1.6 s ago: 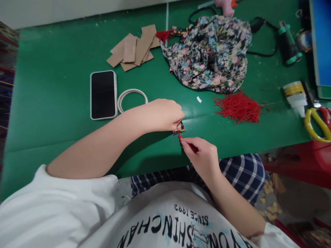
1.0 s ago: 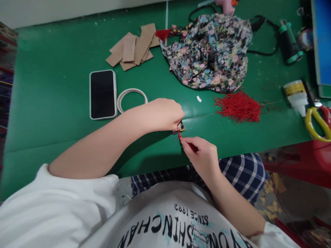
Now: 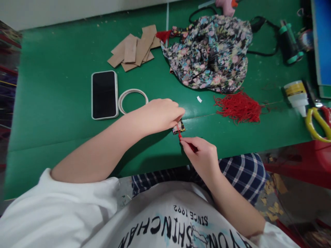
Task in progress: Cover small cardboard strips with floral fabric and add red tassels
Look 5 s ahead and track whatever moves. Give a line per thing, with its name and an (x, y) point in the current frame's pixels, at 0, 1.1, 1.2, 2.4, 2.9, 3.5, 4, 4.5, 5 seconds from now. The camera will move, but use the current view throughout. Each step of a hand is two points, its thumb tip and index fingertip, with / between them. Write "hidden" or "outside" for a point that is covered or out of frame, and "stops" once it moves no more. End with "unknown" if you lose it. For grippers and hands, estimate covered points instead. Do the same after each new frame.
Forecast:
floral fabric and cardboard strip with red tassel: (178, 125) (174, 117) (174, 117) (175, 118) (174, 118) (173, 118) (173, 117) (184, 110) (270, 113)
left hand: (176, 121)/(175, 121) (169, 134)/(182, 127) (170, 134)/(182, 127) (176, 122)/(177, 121) (168, 131)/(176, 129) (165, 124)/(174, 121) (162, 120)/(161, 109) (174, 118)/(179, 113) (217, 142)/(218, 141)
right hand: (185, 142)/(180, 141) (188, 144)/(184, 141) (192, 139)/(187, 135) (184, 131)/(178, 128) (187, 121)/(178, 123) (187, 117)/(178, 118) (186, 111)/(184, 102) (190, 110)/(189, 90) (302, 86)/(248, 102)

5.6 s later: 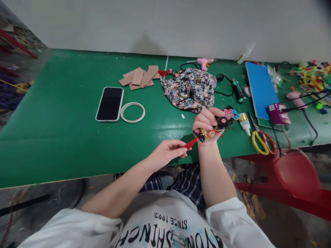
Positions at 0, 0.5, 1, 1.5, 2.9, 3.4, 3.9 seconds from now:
floral fabric and cardboard strip with red tassel: (216, 125) (200, 121) (181, 118) (172, 123) (166, 132) stops
left hand: (188, 150)/(191, 149) (177, 144)/(177, 135) (180, 140)/(174, 127) (163, 139)/(157, 128) (165, 148)/(162, 131) (167, 148)/(159, 129) (140, 122)/(140, 123)
right hand: (223, 117)/(213, 120) (200, 116)/(198, 117) (185, 115)/(189, 113) (174, 121)/(181, 107) (168, 135)/(161, 134) (168, 134)/(162, 133) (167, 132)/(161, 128)

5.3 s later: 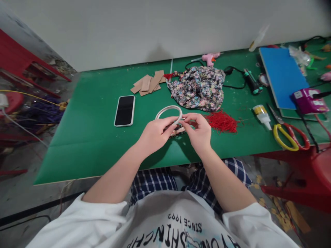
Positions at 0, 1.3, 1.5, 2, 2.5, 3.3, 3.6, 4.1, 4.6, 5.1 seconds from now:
floral fabric and cardboard strip with red tassel: (178, 131) (178, 131) (178, 131) (178, 131) (178, 131) (170, 131) stops
white double-sided tape roll: (169, 116) (168, 125) (169, 122) (165, 120) (148, 122) stops
short piece of white tape: hidden hidden hidden (176, 123) (175, 124) (171, 130) stops
left hand: (177, 125)/(182, 118) (175, 123)/(177, 124) (175, 123)/(177, 123) (172, 124)/(174, 121) (155, 127)/(157, 124) (165, 135)/(166, 134) stops
right hand: (182, 121)/(184, 119) (178, 126)/(173, 125) (178, 124)/(174, 124) (180, 122)/(177, 124) (180, 123)/(180, 126) (175, 127)/(176, 131) (174, 128)/(175, 133) stops

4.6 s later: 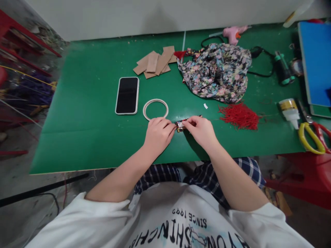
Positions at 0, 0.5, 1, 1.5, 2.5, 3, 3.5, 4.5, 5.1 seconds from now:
left hand: (176, 128)/(175, 127) (176, 128)/(175, 127) (175, 128)/(176, 123) (176, 132)/(183, 127) (180, 137)/(185, 128) (175, 132)/(181, 123) (182, 138)/(185, 131) (186, 144)/(184, 130) (185, 144)/(184, 129)
right hand: (184, 122)/(186, 127) (183, 122)/(186, 128) (183, 123)/(186, 127) (184, 123)/(186, 127) (185, 118)/(188, 128) (185, 119)/(188, 128) (186, 119)/(187, 128) (192, 129)/(183, 126) (192, 129)/(182, 124)

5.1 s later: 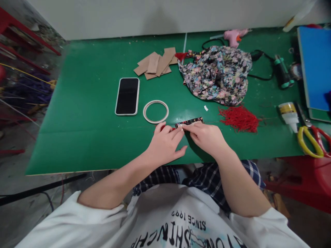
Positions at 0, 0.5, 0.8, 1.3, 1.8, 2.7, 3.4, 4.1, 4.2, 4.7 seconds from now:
left hand: (185, 146)/(185, 131) (180, 128)/(178, 127) (182, 128)/(178, 128) (180, 128)/(177, 128) (181, 128)/(177, 129) (176, 134)/(179, 129) (180, 128)/(177, 128) (181, 128)/(178, 128) (182, 128)/(178, 129) (185, 127)/(182, 127)
right hand: (192, 131)/(182, 126) (188, 125)/(186, 126) (184, 126)/(184, 127) (183, 127)/(186, 127) (187, 126)/(190, 126) (189, 125)/(190, 126) (184, 127)/(186, 127) (185, 126)/(188, 127) (187, 126)/(189, 126) (189, 126)/(190, 126)

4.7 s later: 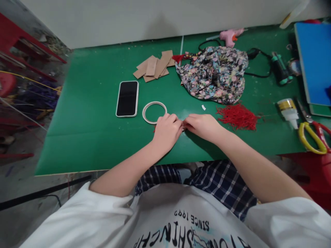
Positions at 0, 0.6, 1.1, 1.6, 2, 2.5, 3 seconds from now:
left hand: (183, 126)/(180, 127) (179, 129)/(176, 129) (174, 128)/(175, 125) (175, 128)/(175, 127) (178, 132)/(182, 128) (179, 132)/(182, 128) (175, 132)/(178, 129)

